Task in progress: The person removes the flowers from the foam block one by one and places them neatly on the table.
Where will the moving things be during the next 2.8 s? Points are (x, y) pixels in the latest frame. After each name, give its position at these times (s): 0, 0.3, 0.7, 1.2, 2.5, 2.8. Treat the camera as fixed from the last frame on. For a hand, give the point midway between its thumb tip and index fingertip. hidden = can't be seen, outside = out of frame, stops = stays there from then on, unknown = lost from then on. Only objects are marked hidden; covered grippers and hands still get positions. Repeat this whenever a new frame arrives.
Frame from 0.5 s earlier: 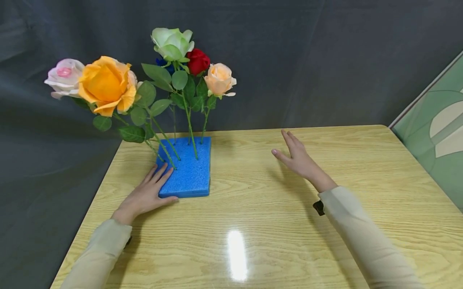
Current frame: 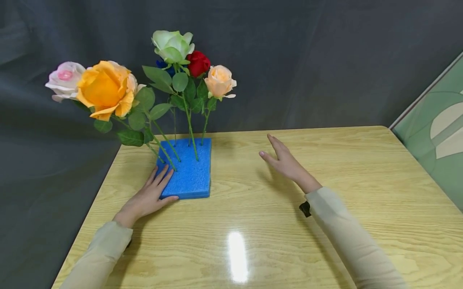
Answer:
orange rose: (106, 91) (110, 90) (116, 89) (122, 88) stops
right hand: (269, 142) (261, 145) (251, 150) (238, 156) (199, 155) (195, 155)

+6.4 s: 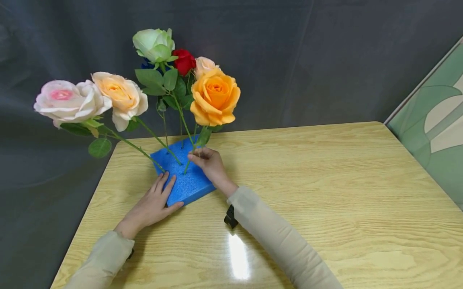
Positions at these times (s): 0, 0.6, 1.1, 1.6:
orange rose: (215, 98) (262, 83) (286, 79) (308, 70)
right hand: (195, 157) (206, 145) (225, 139) (254, 135)

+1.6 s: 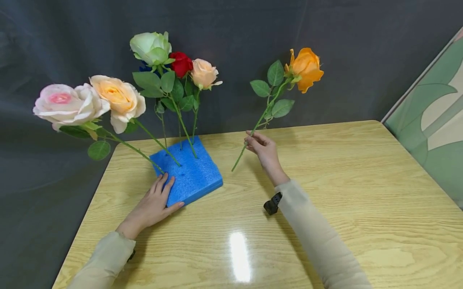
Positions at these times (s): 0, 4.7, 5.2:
orange rose: (304, 70) hidden (366, 125)

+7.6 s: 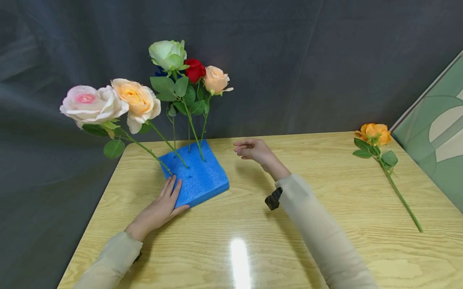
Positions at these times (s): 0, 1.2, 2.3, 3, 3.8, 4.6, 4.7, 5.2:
pale green rose: (168, 56) (167, 56) (173, 58) (173, 57) (236, 66) (266, 75) (271, 79) (302, 78)
left hand: (190, 193) (201, 192) (198, 195) (198, 196) unknown
right hand: (241, 148) (219, 151) (212, 154) (208, 156) (212, 151) (221, 143) (224, 143) (235, 132)

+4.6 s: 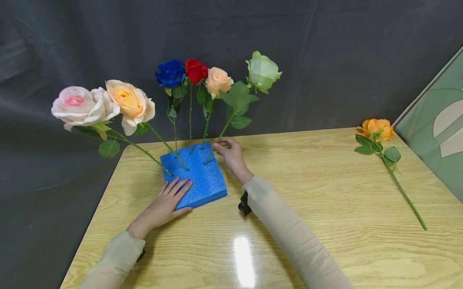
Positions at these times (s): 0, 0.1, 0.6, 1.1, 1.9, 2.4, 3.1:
pale green rose: (263, 72) (268, 75) (300, 74) (310, 79) (331, 76) (330, 73) (337, 72)
right hand: (219, 143) (221, 142) (233, 131) (244, 133) (270, 139) (288, 145) (319, 147)

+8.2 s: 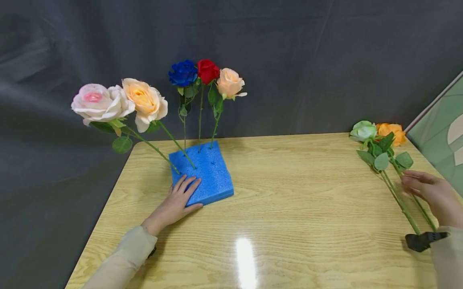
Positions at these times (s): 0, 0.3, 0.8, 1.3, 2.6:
left hand: (207, 192) (207, 192) (207, 191) (207, 191) (218, 191)
right hand: (403, 173) (390, 164) (348, 158) (316, 159) (261, 156)

